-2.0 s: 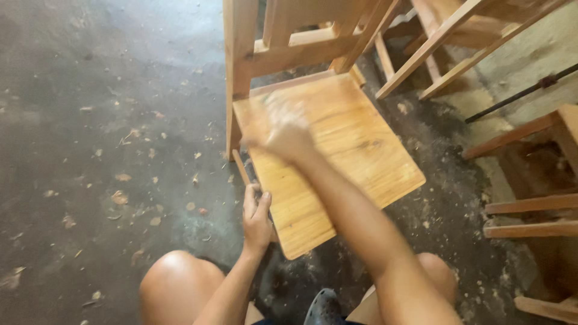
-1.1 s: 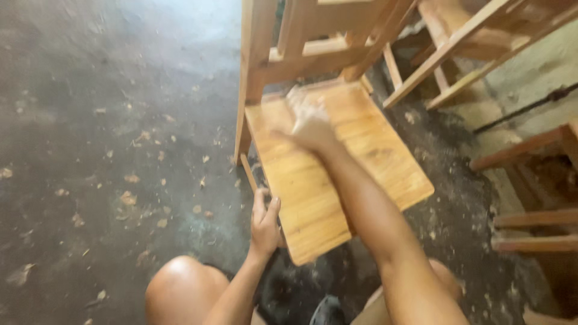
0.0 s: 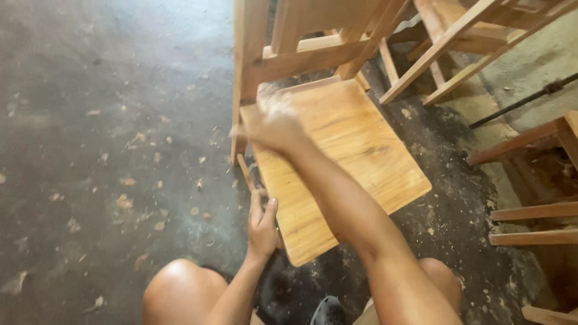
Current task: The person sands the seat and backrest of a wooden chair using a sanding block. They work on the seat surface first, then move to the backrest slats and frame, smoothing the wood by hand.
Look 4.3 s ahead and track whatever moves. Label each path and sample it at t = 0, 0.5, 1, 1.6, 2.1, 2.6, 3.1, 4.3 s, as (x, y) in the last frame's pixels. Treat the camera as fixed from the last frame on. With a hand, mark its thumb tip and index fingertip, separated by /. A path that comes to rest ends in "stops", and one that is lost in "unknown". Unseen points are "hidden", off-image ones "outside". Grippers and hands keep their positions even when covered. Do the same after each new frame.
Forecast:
small dark sanding pad: (270, 98) (309, 102) (333, 94) (295, 100) (312, 90) (309, 154) (299, 192) (300, 203)
left hand: (273, 200)/(275, 196) (274, 201)/(275, 197) (274, 201)/(276, 195) (270, 198)/(273, 193) (272, 197)/(273, 193) (286, 196)/(265, 179) (284, 193)/(286, 192) (291, 202)/(292, 195)
right hand: (234, 135)/(265, 89) (284, 124)/(310, 93) (302, 111)/(333, 83) (280, 141)/(298, 96) (294, 113)/(313, 87) (321, 144)/(316, 141) (302, 207)/(303, 180) (303, 198)/(301, 196)

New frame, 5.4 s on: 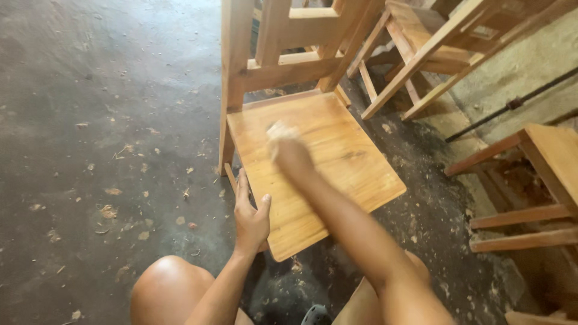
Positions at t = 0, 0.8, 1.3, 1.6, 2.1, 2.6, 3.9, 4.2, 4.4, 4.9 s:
small dark sanding pad: (279, 135) (299, 108) (295, 102) (291, 107) (296, 104) (284, 105) (309, 111) (328, 111) (336, 108) (340, 103)
right hand: (299, 125)/(298, 128) (292, 104)/(295, 103) (287, 103)/(286, 103) (284, 105)/(285, 107) (283, 111)/(281, 114) (280, 110)/(279, 108) (278, 134)/(309, 104) (294, 117)/(331, 98) (296, 109)/(336, 99) (301, 100)/(342, 95)

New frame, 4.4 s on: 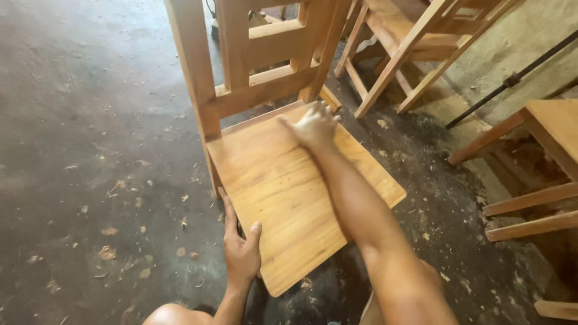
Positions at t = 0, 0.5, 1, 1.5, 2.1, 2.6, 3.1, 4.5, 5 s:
small dark sanding pad: (321, 110) (324, 104) (317, 107) (326, 107) (322, 104) (310, 112) (314, 125) (273, 156) (244, 128)
right hand: (280, 119)/(319, 101) (283, 109)/(325, 96) (275, 107)/(319, 96) (279, 103)/(326, 96) (279, 96)/(319, 92) (272, 123)/(311, 101) (277, 129)/(316, 116) (259, 172)/(283, 135) (201, 157)/(242, 115)

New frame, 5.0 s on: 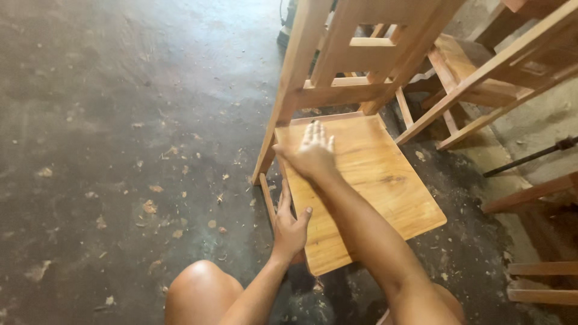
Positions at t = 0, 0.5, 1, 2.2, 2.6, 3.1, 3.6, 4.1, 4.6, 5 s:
small dark sanding pad: (314, 129) (302, 138) (299, 141) (286, 159) (294, 165) (313, 153) (297, 135) (334, 135) (316, 221) (301, 225)
wooden chair with slatted backrest: (342, 144) (338, 146) (341, 145) (344, 149) (342, 149) (339, 153) (340, 158) (338, 159) (338, 153) (333, 155)
left hand: (309, 209)/(284, 180) (308, 213)/(283, 182) (307, 211)/(282, 180) (308, 212)/(285, 187) (308, 214)/(286, 187) (305, 216)/(282, 186) (305, 219)/(282, 192) (304, 220)/(280, 193) (284, 218)/(286, 197) (274, 219)/(283, 199)
right hand: (272, 145)/(314, 118) (268, 156)/(297, 124) (274, 165)/(292, 138) (271, 190)/(281, 148) (278, 193)/(288, 153) (288, 176)/(299, 142) (276, 162)/(293, 128) (306, 148)/(333, 124) (313, 263)/(321, 213) (297, 262)/(314, 204)

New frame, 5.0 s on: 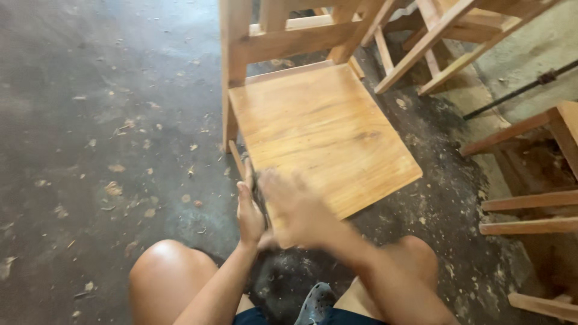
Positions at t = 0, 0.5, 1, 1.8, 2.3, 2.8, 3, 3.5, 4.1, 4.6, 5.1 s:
small dark sanding pad: (268, 185) (300, 157) (331, 187) (410, 178) (411, 185) (346, 200) (402, 191) (388, 189) (415, 164) (317, 181) (297, 170)
wooden chair with slatted backrest: (304, 105) (319, 107) (322, 105) (337, 103) (334, 106) (360, 109) (348, 116) (342, 113) (338, 114) (338, 109) (345, 108)
left hand: (237, 180)/(250, 157) (239, 179)/(261, 161) (284, 188)/(262, 155) (295, 202)/(275, 163) (300, 210)/(299, 199) (307, 192)/(299, 169) (326, 200)/(310, 166) (300, 173)/(273, 136) (295, 180)/(268, 144) (279, 180)/(248, 144) (255, 181)/(254, 160)
right hand: (265, 223)/(283, 161) (288, 179)/(308, 131) (314, 230)/(326, 188) (374, 194)/(400, 167) (371, 209)/(399, 180) (325, 261)/(349, 199) (371, 220)/(394, 181) (350, 226)/(384, 186) (360, 183)/(393, 153) (319, 218)/(337, 175) (273, 230)/(296, 169)

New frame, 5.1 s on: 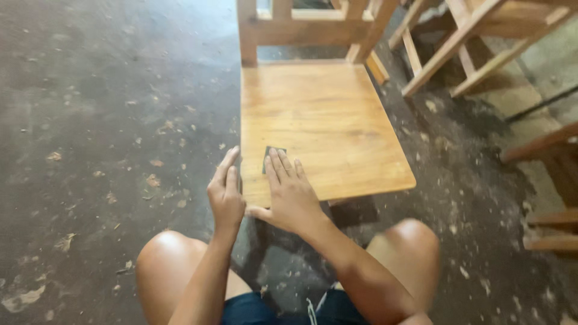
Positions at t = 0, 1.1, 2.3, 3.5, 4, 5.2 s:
small dark sanding pad: (274, 160) (257, 166) (251, 168) (247, 167) (271, 181) (296, 177)
wooden chair with slatted backrest: (314, 99) (320, 100) (314, 106) (308, 104) (303, 109) (288, 120)
left hand: (233, 170)/(234, 152) (306, 189)/(268, 158) (310, 187)/(264, 156) (314, 198)/(262, 164) (291, 185)/(256, 162) (262, 187)/(255, 171)
right hand: (251, 215)/(274, 159) (314, 176)/(331, 142) (315, 179)/(330, 146) (314, 175)/(327, 144) (313, 182)/(314, 158) (272, 231)/(289, 177)

